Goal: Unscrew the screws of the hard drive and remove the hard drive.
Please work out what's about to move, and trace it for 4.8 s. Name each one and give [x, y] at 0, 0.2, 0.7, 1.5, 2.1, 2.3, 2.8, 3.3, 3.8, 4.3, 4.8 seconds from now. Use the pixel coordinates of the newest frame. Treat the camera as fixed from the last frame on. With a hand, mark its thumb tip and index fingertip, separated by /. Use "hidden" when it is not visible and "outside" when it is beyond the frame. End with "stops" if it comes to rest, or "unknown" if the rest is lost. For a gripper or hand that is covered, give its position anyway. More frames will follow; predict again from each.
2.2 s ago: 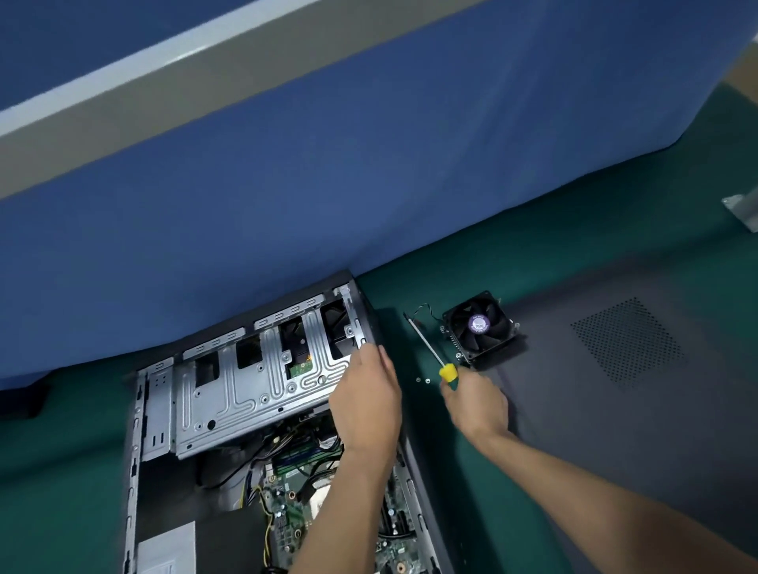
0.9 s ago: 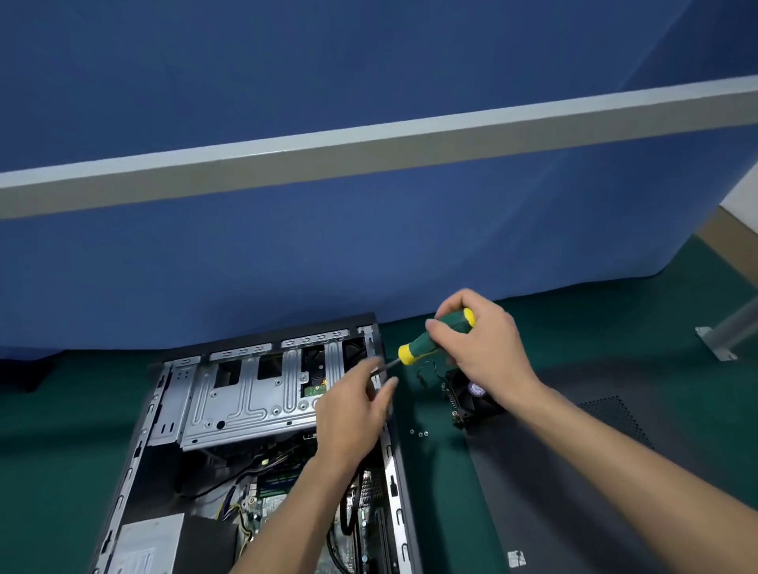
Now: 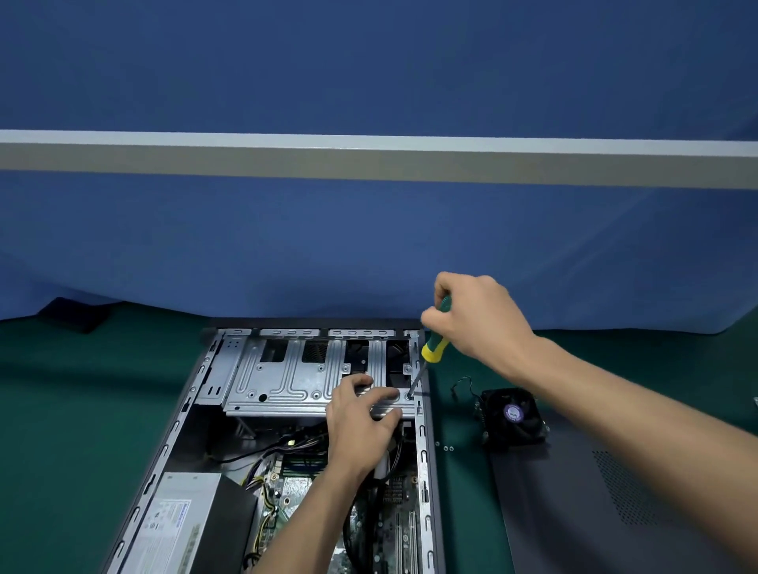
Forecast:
green and yellow screwdriver: [431, 353] [417, 350] [408, 355] [414, 355] [411, 359] [401, 359] [407, 359] stops
left hand: [398, 405]/[400, 390] [398, 405]/[400, 391] [399, 404]/[398, 391] [399, 403]/[398, 390] [399, 403]/[396, 390] [398, 402]/[396, 389] [398, 403]/[397, 389] [398, 403]/[397, 389] [400, 400]/[397, 389] [413, 390]/[408, 382] [410, 390]/[408, 383]
right hand: [433, 313]/[444, 312] [422, 301]/[428, 305] [407, 299]/[413, 312] [401, 309]/[409, 308] [393, 304]/[418, 316] [383, 329]/[390, 310] [391, 311]/[400, 304] [385, 303]/[401, 305] [390, 320]/[393, 304] [399, 313]/[396, 295] [397, 319]/[396, 308]

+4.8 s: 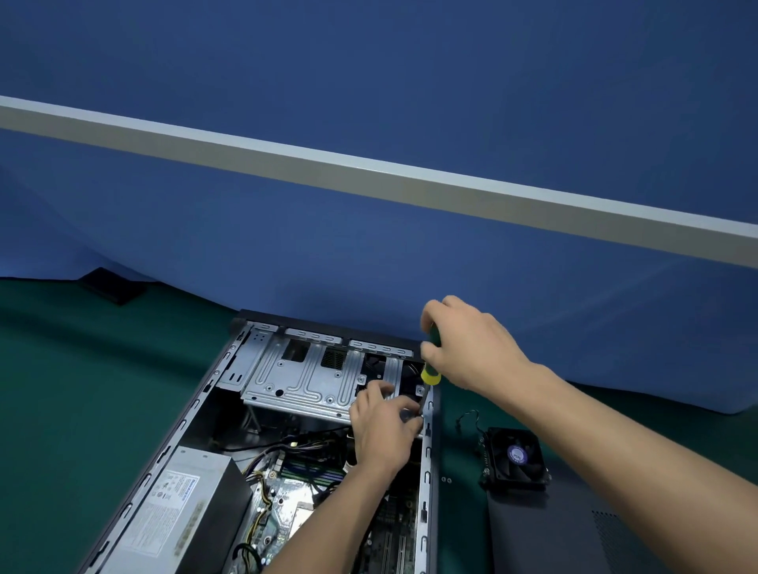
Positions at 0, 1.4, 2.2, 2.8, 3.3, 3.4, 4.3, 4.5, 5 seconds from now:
green and yellow screwdriver: [431, 375] [499, 450] [502, 471] [468, 477] [477, 527] [475, 530] [467, 540] stops
small silver screw: hidden [460, 454] [474, 476] [466, 480] [460, 482] stops
left hand: [422, 411]/[420, 404] [457, 437]/[464, 452] [455, 436]/[449, 458] [452, 443]/[445, 460] [448, 448]/[445, 464] [448, 448]/[446, 464] [386, 443]/[387, 465] [390, 449]/[400, 468] [385, 467]/[393, 484]
right hand: [426, 337]/[426, 327] [463, 453]/[469, 456] [480, 471]/[481, 485] [461, 478]/[466, 483] [472, 524]/[484, 556] [471, 527]/[479, 552] [417, 419]/[429, 390] stops

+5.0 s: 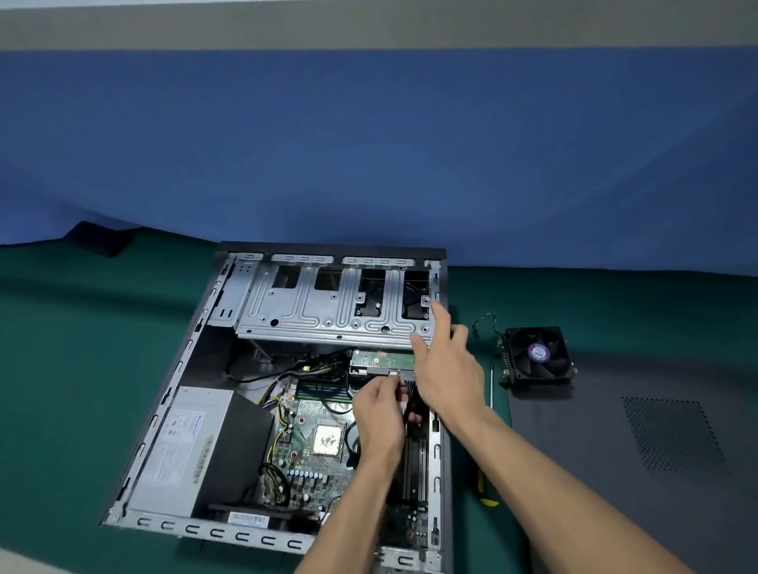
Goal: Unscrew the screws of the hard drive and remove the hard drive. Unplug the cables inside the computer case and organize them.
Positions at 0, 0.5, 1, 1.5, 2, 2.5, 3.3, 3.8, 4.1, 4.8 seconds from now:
silver hard drive with blue label: [383, 362] [379, 362] [384, 361] [388, 363] [375, 393] [364, 393] [468, 345] [570, 424] [567, 433] [585, 428]
left hand: [394, 382]/[402, 398] [412, 366]/[405, 395] [389, 389]/[409, 390] [315, 384]/[331, 385] [333, 386]/[339, 378] [338, 403]/[316, 372] [455, 335]/[450, 340] [473, 374]/[463, 400] [465, 390]/[464, 406] [464, 378]/[462, 408]
right hand: [418, 330]/[434, 300] [407, 346]/[428, 296] [417, 349]/[427, 298] [377, 351]/[376, 360] [349, 410]/[356, 413] [366, 385]/[367, 406] [410, 383]/[477, 277] [565, 475]/[551, 371] [568, 476]/[543, 397] [531, 420]/[526, 408]

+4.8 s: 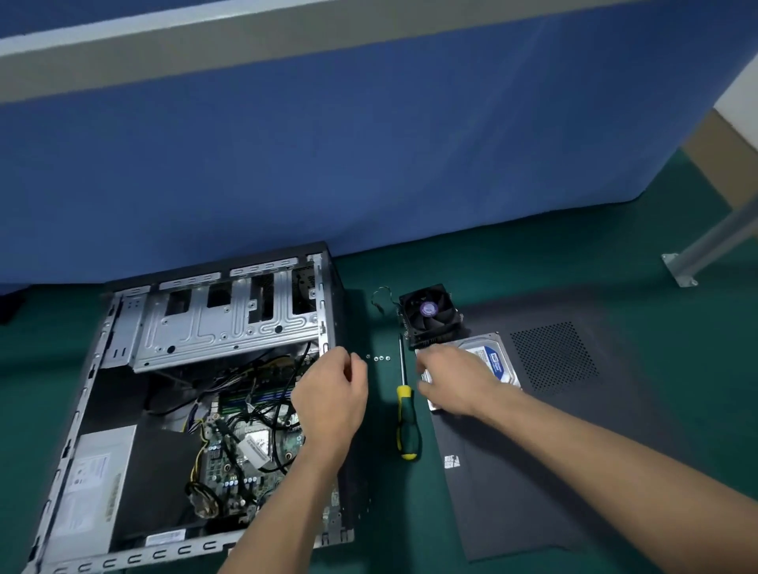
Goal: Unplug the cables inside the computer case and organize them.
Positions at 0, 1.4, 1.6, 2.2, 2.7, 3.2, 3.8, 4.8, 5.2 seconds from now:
black SATA cable with white tag: hidden [306, 429] [309, 428] [327, 424] [315, 404] [287, 364] [397, 338] [465, 383] [465, 383]
left hand: [349, 355]/[346, 382] [308, 386]/[323, 376] [307, 389]/[325, 371] [304, 384]/[320, 374] [267, 372]/[278, 363] [231, 371]/[247, 373] [353, 359]/[343, 376] [304, 358]/[310, 364] [288, 410]/[292, 423]
right hand: [421, 375]/[419, 366] [329, 329]/[341, 347] [329, 328]/[341, 348] [329, 328]/[344, 345] [326, 330]/[345, 340] [309, 371]/[272, 370] [384, 352]/[402, 367] [344, 348]/[349, 354] [331, 347]/[342, 353]

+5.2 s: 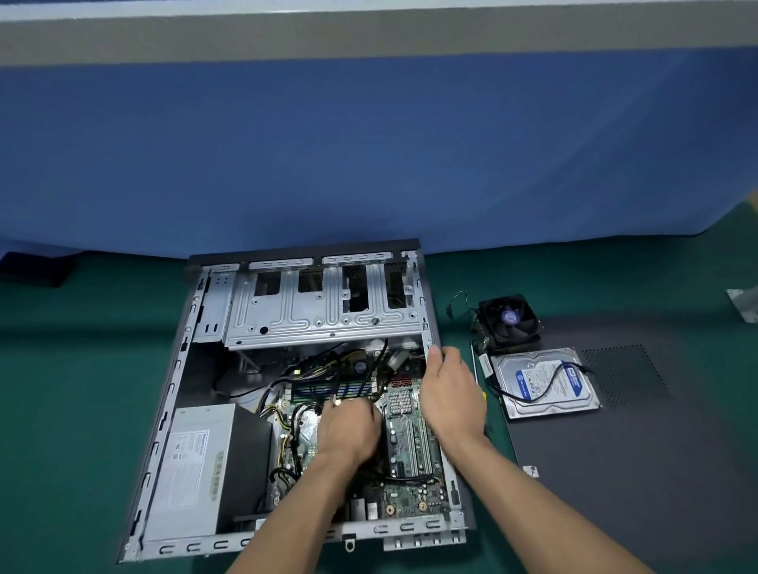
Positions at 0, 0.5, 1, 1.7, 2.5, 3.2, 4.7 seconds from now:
black cable bundle with yellow connector: [370, 396] [341, 397] [347, 416] stops
left hand: [371, 404]/[372, 418] [393, 436]/[396, 418] [424, 470]/[419, 471] [425, 466]/[426, 472] [434, 473]/[433, 475] [433, 469]/[436, 466] [437, 477]/[431, 472]

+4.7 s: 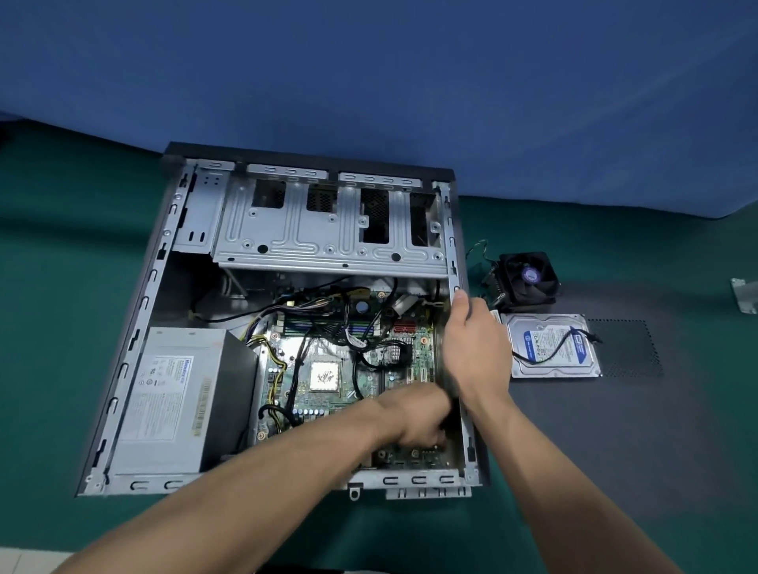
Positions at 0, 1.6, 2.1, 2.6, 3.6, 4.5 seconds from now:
black cable bundle with yellow connector: [381, 360] [389, 305] [389, 306] [390, 308] [404, 318] [384, 310]
left hand: [437, 427]/[430, 422] [440, 319]/[439, 323] unknown
right hand: [463, 289]/[457, 312] [468, 281]/[455, 315] [468, 280]/[455, 312] [468, 281]/[456, 312] [429, 345]/[429, 324] [409, 305]/[416, 299]

